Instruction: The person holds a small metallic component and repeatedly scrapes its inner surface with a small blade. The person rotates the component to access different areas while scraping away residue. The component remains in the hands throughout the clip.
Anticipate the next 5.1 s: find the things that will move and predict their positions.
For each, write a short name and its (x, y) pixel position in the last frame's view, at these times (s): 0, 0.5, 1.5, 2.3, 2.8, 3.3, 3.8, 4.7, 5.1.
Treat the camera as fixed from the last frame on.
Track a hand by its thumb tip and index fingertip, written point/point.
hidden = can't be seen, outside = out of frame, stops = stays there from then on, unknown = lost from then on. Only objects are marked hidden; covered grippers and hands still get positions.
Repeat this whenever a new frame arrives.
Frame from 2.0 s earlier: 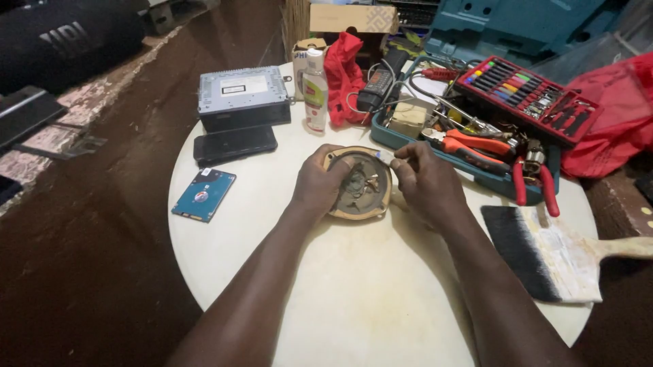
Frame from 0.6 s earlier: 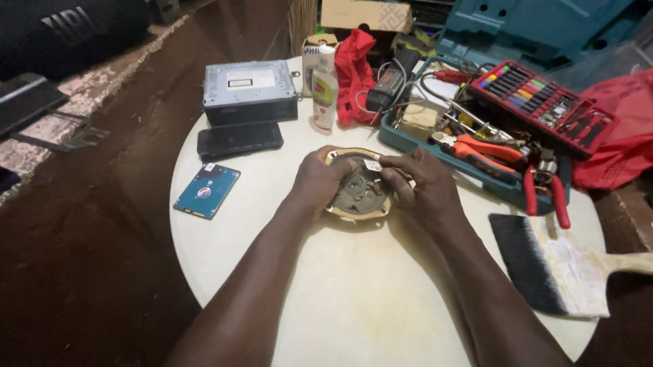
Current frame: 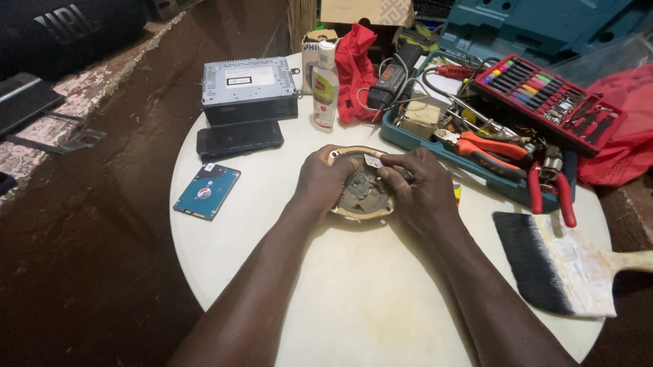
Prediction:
small utility knife blade: (383, 165) (382, 164) (381, 161) (400, 158) (405, 155) (398, 155) (406, 149) (408, 144) (417, 138)
left hand: (356, 167)/(356, 159) (357, 167)/(357, 157) (356, 167)/(356, 155) (349, 157)/(351, 146) (341, 150)/(341, 138) (338, 146)/(330, 140) (353, 157)/(348, 156) (360, 145)/(356, 153) (357, 137)/(355, 141)
right hand: (385, 173)/(381, 155) (383, 170)/(382, 154) (383, 164)/(382, 150) (387, 166)/(394, 160) (383, 166)/(388, 167) (374, 170)/(381, 165) (382, 161)/(388, 163) (387, 158)/(391, 155) (417, 145)/(412, 151)

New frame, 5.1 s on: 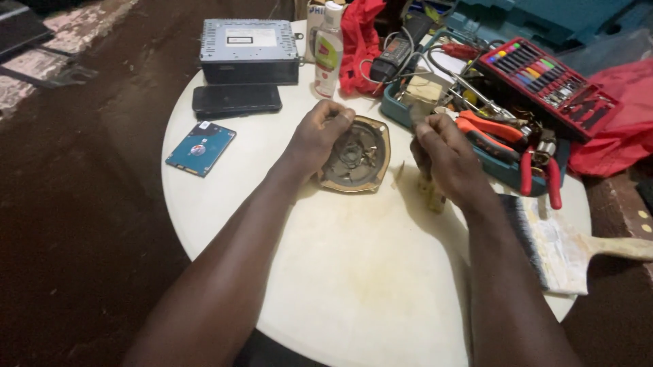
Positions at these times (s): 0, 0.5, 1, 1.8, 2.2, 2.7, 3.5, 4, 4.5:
small round metal speaker: (354, 155) (354, 154) (360, 156) (361, 153) (367, 158) (368, 166) (359, 167) stops
small utility knife blade: (419, 120) (354, 162) (352, 143) (355, 141) (360, 140) (359, 146) (340, 152) stops
left hand: (360, 113)/(357, 119) (329, 93)/(372, 113) (305, 86)/(377, 115) (306, 85)/(379, 115) (350, 105)/(376, 119) (384, 107)/(387, 127) (380, 104)/(384, 134) (377, 103)/(380, 131) (376, 97)/(371, 130)
right hand: (419, 127)/(414, 133) (371, 168)/(358, 157) (358, 151)/(353, 144) (361, 151)/(351, 151) (366, 142)/(354, 151) (360, 149)/(352, 156) (346, 150)/(341, 156) (345, 152)/(342, 158) (345, 155)/(343, 162)

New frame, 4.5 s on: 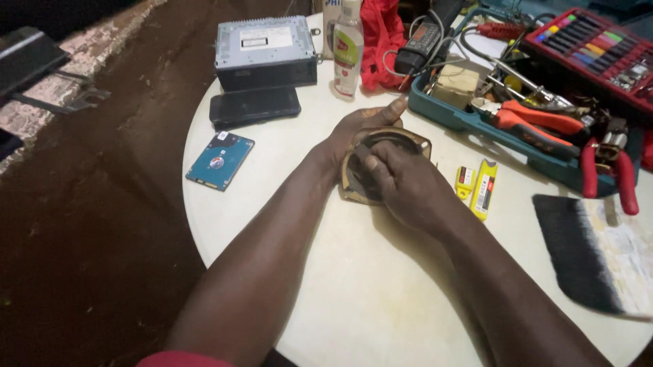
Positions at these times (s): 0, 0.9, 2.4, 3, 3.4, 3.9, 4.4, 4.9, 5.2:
small round metal speaker: (385, 167) (391, 157) (386, 148) (375, 150) (377, 150) (369, 155) stops
small utility knife blade: (364, 155) (375, 154) (400, 128) (421, 130) (418, 125) (413, 128) (419, 124) (409, 125) (407, 123)
left hand: (399, 91)/(395, 127) (404, 92)/(397, 126) (386, 77)/(384, 110) (393, 80)/(380, 116) (395, 84)/(379, 113) (395, 92)/(380, 117) (387, 86)/(374, 114) (397, 84)/(380, 113) (396, 86)/(378, 116)
right hand: (368, 155)/(366, 162) (339, 177)/(375, 155) (371, 139)/(375, 140) (433, 134)/(423, 143) (428, 128)/(422, 131) (423, 133)/(416, 125) (424, 132)/(422, 122) (414, 133)/(411, 119) (414, 131)/(412, 117)

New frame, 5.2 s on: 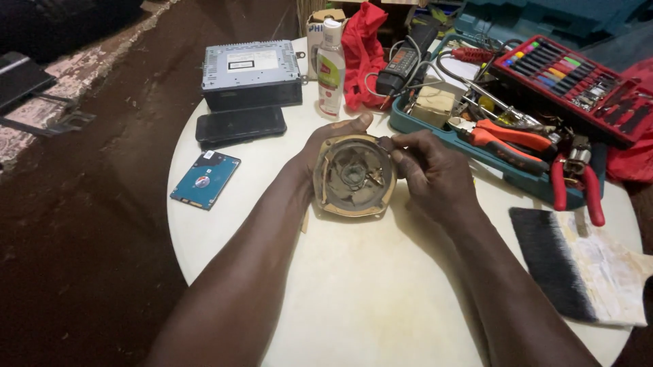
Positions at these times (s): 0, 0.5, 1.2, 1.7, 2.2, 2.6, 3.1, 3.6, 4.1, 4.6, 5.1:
small round metal speaker: (354, 176) (354, 180) (350, 183) (353, 179) (350, 179) (353, 186) (356, 185) (356, 185) (355, 187) (359, 188) (361, 191)
small utility knife blade: (389, 146) (390, 152) (387, 155) (390, 152) (385, 150) (386, 160) (388, 154) (389, 152) (392, 157) (386, 160) (390, 165)
left hand: (377, 113)/(360, 141) (389, 118)/(374, 143) (380, 124)/(366, 146) (379, 119)/(367, 142) (383, 128)/(372, 148) (387, 129)/(375, 150) (389, 126)/(377, 146) (394, 128)/(383, 146) (389, 129)/(375, 153) (386, 132)/(379, 148) (387, 135)/(381, 149)
right hand: (396, 154)/(393, 140) (397, 161)/(391, 148) (402, 162)/(391, 147) (400, 160)/(394, 148) (393, 158)/(389, 146) (396, 165)/(391, 156) (397, 156)/(396, 147) (396, 154)/(396, 146) (403, 159)/(402, 153) (385, 174)/(378, 158) (387, 173)/(380, 160)

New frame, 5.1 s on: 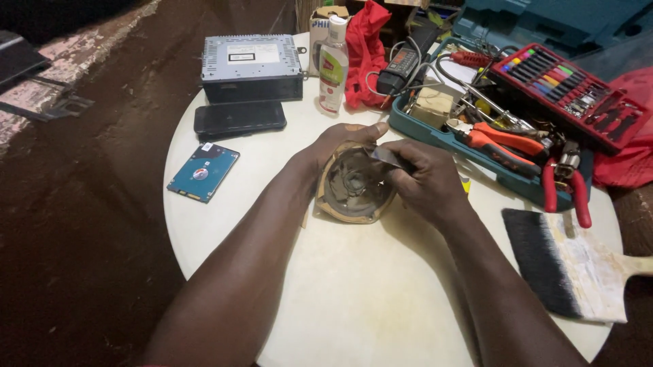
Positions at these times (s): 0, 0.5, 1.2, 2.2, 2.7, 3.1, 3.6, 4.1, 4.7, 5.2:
small round metal speaker: (357, 183) (355, 185) (352, 155) (366, 183) (342, 179) (357, 182) (355, 186) (355, 189) (343, 196) (347, 198)
small utility knife blade: (388, 157) (382, 164) (399, 158) hidden hidden (401, 152) (406, 158) (406, 159) (392, 162) (380, 164)
left hand: (385, 128)/(378, 142) (384, 128)/(378, 143) (335, 81)/(350, 121) (377, 177)/(364, 133) outside (349, 144)/(347, 120) (319, 166)/(322, 161) (317, 148)/(310, 137) (310, 128)/(361, 151) (303, 130)/(356, 155)
right hand: (385, 166)/(377, 152) (374, 175)/(370, 164) (379, 170)/(377, 169) (381, 163)/(373, 163) (377, 163)/(368, 162) (386, 154)/(383, 168) (377, 161)/(375, 166) (378, 159)/(375, 164) (415, 145)/(391, 152) (393, 169)/(385, 170)

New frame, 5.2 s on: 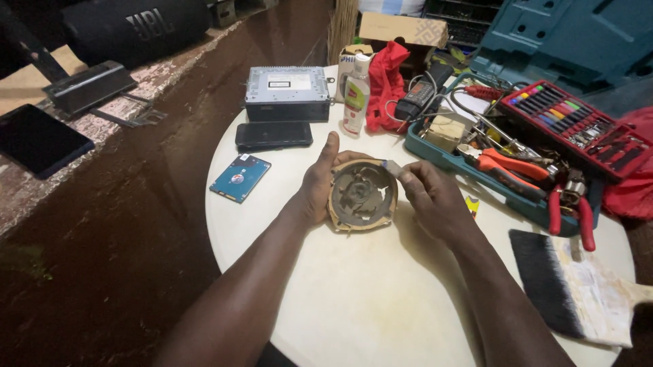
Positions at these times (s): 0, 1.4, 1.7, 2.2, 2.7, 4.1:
small round metal speaker: (363, 196) (360, 204) (362, 203) (361, 207) (363, 207) (365, 210)
left hand: (330, 135)/(374, 160) (335, 131)/(389, 174) (333, 131)/(382, 171) (337, 132)/(385, 178) stops
right hand: (406, 174)/(399, 175) (398, 179)/(405, 189) (398, 180)/(405, 181) (398, 185)/(408, 186) (400, 178)/(409, 184) (399, 185)/(401, 178)

